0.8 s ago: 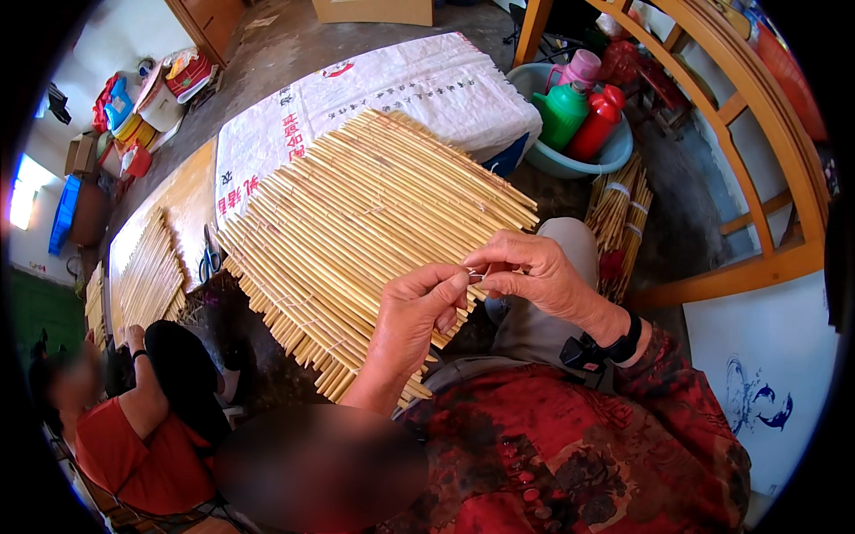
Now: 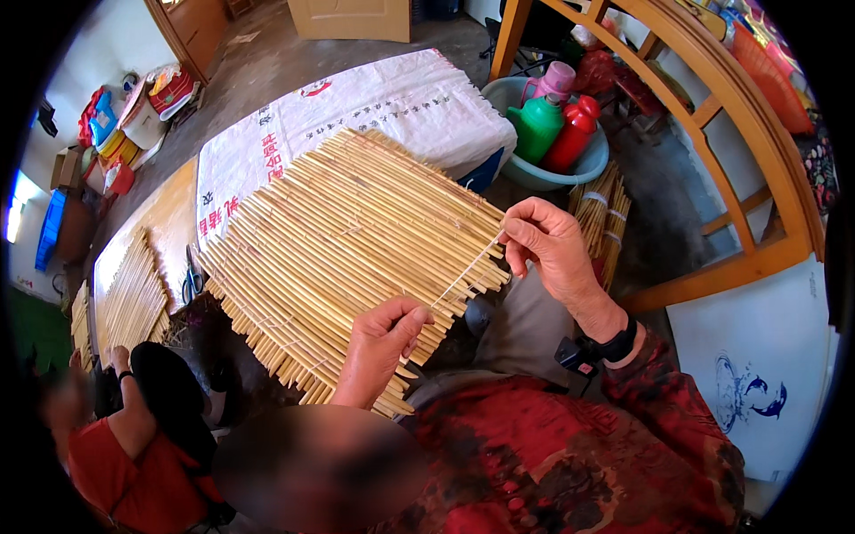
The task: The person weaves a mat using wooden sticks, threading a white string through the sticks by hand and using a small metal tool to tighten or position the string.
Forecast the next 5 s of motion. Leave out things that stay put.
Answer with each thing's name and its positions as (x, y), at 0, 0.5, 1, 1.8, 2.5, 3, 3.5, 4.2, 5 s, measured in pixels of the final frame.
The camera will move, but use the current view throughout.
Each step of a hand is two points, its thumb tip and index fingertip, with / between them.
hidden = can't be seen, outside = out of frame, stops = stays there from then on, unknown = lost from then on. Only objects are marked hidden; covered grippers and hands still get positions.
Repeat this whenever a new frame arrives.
white string: (465, 271) (461, 270) (441, 267) (441, 282) (440, 289) (431, 282) (431, 280) (427, 277) (428, 284)
left hand: (423, 307)/(431, 320) (461, 291)/(458, 259) (431, 282)/(432, 275) (432, 288)/(445, 290) (432, 293)/(440, 290) (427, 286)/(435, 287) (431, 289)/(435, 282) (416, 282)/(426, 281) (424, 287)/(431, 290)
right hand: (510, 220)/(503, 225) (476, 255)/(471, 258) (456, 267)/(447, 263) (456, 308)/(448, 301) (444, 284)/(443, 283) (450, 288)/(445, 277) (440, 281)/(438, 277) (445, 271)/(431, 261) (437, 287)/(429, 279)

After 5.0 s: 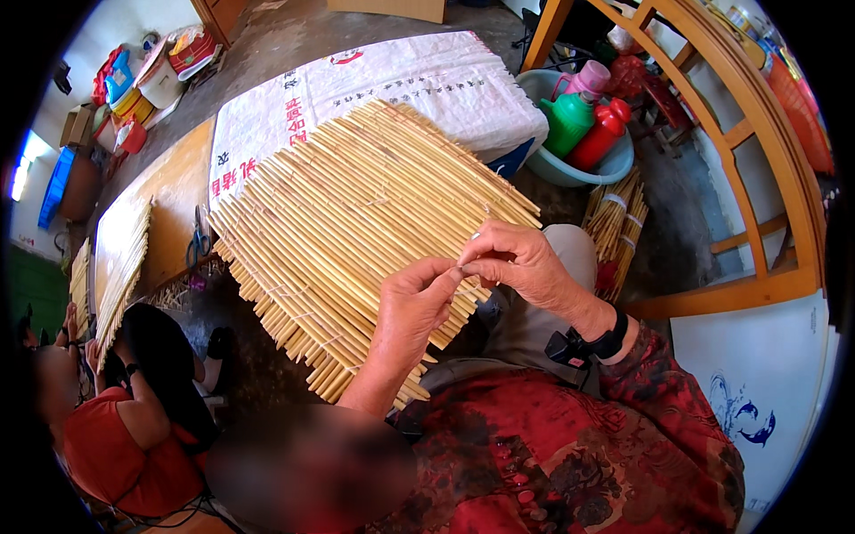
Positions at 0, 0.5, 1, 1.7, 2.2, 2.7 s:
white string: (461, 266) (464, 270) (467, 273) (468, 296) (465, 310) (425, 312)
left hand: (457, 268)/(463, 272) (461, 276)/(468, 272) (466, 278)/(472, 272) (461, 300)/(473, 306) (451, 316)/(464, 328) (297, 300)/(316, 304)
right hand: (471, 270)/(462, 260) (472, 261)/(466, 259) (473, 263)/(464, 258) (481, 297)/(479, 289) (482, 304)/(480, 292) (530, 293)/(521, 293)

